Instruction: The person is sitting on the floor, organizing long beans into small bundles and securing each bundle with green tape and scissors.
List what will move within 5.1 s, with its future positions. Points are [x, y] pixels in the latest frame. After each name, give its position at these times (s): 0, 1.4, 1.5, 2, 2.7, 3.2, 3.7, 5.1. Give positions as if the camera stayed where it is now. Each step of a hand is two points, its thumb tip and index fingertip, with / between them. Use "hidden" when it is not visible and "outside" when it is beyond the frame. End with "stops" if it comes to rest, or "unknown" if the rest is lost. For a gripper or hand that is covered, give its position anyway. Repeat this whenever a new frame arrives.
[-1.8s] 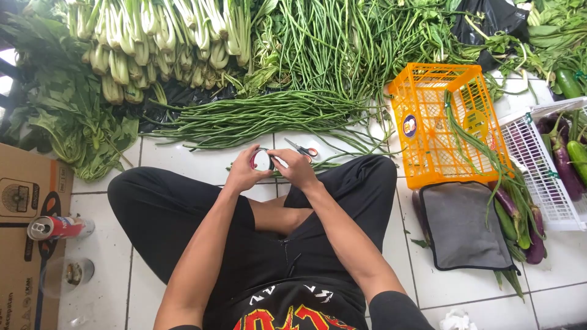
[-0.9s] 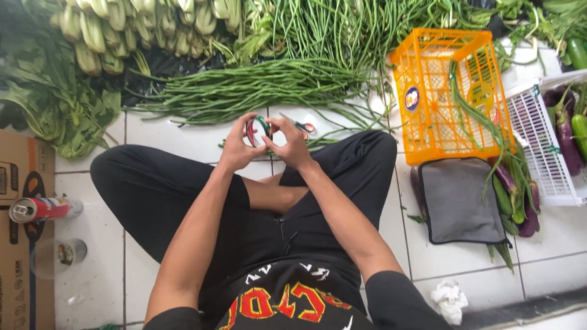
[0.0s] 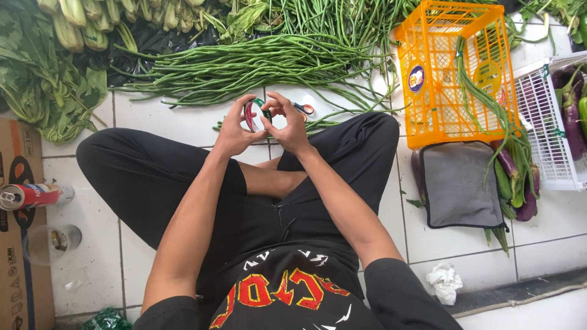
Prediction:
right hand: [260, 117]/[267, 92] [258, 117]/[266, 94] [256, 116]/[265, 95] [257, 116]/[266, 92] [257, 117]/[267, 95] [263, 114]/[258, 101] [263, 115]/[260, 103] [264, 110]/[259, 98]

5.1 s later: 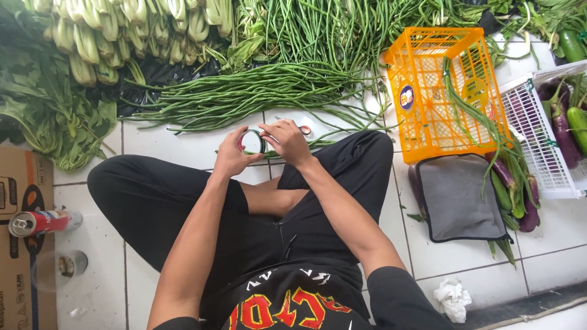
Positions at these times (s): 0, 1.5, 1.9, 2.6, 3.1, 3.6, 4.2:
left hand: [262, 157]/[247, 128] [263, 153]/[248, 128] [269, 156]/[254, 122] [272, 157]/[259, 124] [270, 155]/[253, 125] [266, 160]/[254, 128] [265, 159]/[256, 129]
right hand: [263, 135]/[258, 124] [282, 124]/[280, 110] [267, 138]/[268, 128] [268, 133]/[270, 131] [271, 136]/[269, 130] stops

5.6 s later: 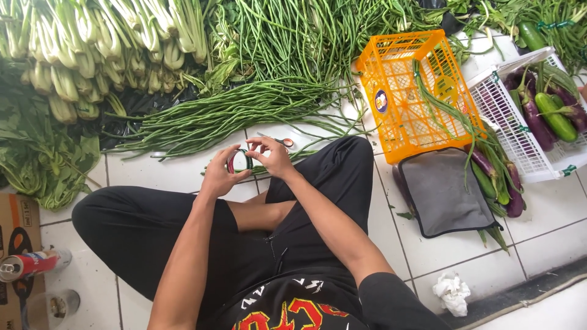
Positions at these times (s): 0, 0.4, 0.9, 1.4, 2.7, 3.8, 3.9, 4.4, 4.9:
green tape roll: [238, 162] [240, 161] [242, 162] [245, 162] [244, 157] [248, 155] [249, 156] [248, 154] [251, 158]
left hand: [250, 175]/[240, 146] [251, 173]/[239, 140] [253, 175]/[244, 144] [254, 177]/[246, 147] [251, 173]/[233, 134] [251, 176]/[239, 139] [251, 175]/[237, 138] [251, 172]/[237, 135] [258, 176]/[249, 147]
right hand: [245, 154]/[246, 142] [247, 153]/[248, 148] [246, 152]/[249, 152] [247, 150]/[252, 153] [248, 152]/[249, 144] [253, 143]/[256, 145] stops

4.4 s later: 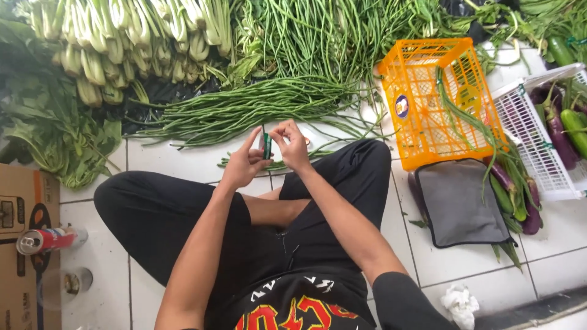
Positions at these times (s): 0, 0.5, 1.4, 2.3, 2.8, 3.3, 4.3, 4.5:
green tape roll: [265, 147] [268, 151] [270, 158] [268, 163] [269, 163] [264, 162] [259, 157] [259, 157]
scissors with black and orange handles: [299, 138] [299, 138] [299, 138] [299, 138] [299, 138] [299, 138] [284, 143] [280, 150]
left hand: [267, 165]/[256, 127] [273, 169]/[266, 140] [271, 173]/[272, 147] [268, 170]/[273, 145] [270, 169]/[272, 147] [266, 170]/[268, 147] [267, 166]/[262, 143] [265, 167]/[262, 143]
right hand: [269, 134]/[273, 136] [271, 136]/[273, 138] [275, 132]/[276, 134] [275, 131]/[275, 134] [270, 126]/[272, 129] [289, 127]/[293, 128] [293, 160]/[288, 144] [288, 168]/[283, 150]

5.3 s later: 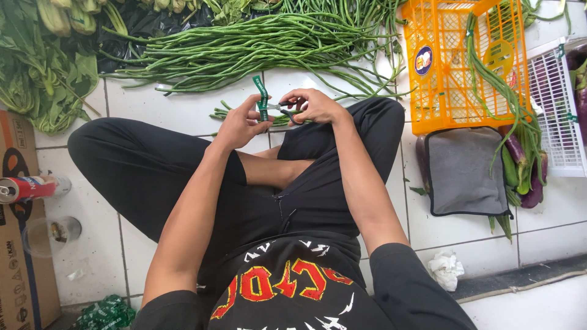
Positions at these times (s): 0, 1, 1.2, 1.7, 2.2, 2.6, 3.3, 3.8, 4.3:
scissors with black and orange handles: [284, 108] [282, 108] [289, 102] [296, 92] stops
cut strip of green tape: hidden [258, 88] [248, 82] [262, 89] [265, 89] [273, 96] [278, 102] [296, 84] [316, 63]
left hand: [270, 126]/[269, 97] [270, 128]/[266, 91] [266, 124]/[255, 85] [273, 133]/[273, 94] [275, 135]/[274, 97] [273, 133]/[277, 106] [270, 133]/[282, 108] [271, 123]/[278, 81] [260, 131]/[249, 98]
right hand: [290, 125]/[283, 102] [294, 116]/[283, 105] [297, 111]/[295, 95] [304, 101]/[308, 98] [307, 99]/[307, 98] [288, 83]/[287, 66] [275, 95]/[274, 70] [301, 78]/[312, 59] [317, 73]/[327, 59]

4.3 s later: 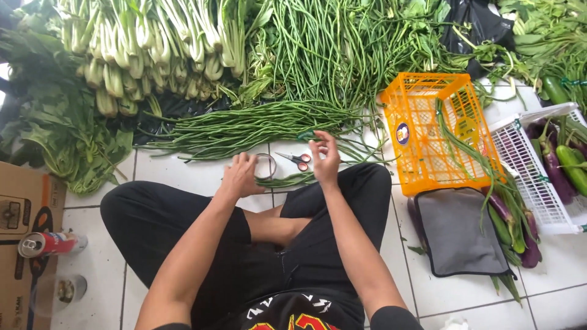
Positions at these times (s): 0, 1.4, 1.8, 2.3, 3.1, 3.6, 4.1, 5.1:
small bundle of long beans: [286, 182] [264, 181] [264, 182] [264, 180] [263, 176] [259, 181] [257, 179] [261, 176]
cut strip of green tape: [307, 136] [267, 152] [275, 151] hidden hidden [257, 145] [253, 152] [255, 151]
left hand: [263, 191]/[255, 164] [241, 177]/[242, 178] [242, 190]/[241, 172] [251, 178]/[255, 174] [247, 156]/[256, 176] [248, 156]/[256, 176] [242, 155]/[251, 171] [205, 154]/[242, 169]
right hand: [309, 143]/[316, 132] [258, 193]/[259, 156] [260, 190]/[265, 152] [258, 191]/[262, 173] [256, 191]/[265, 152] [258, 197]/[253, 155] [263, 185]/[258, 176] [261, 181]/[262, 177]

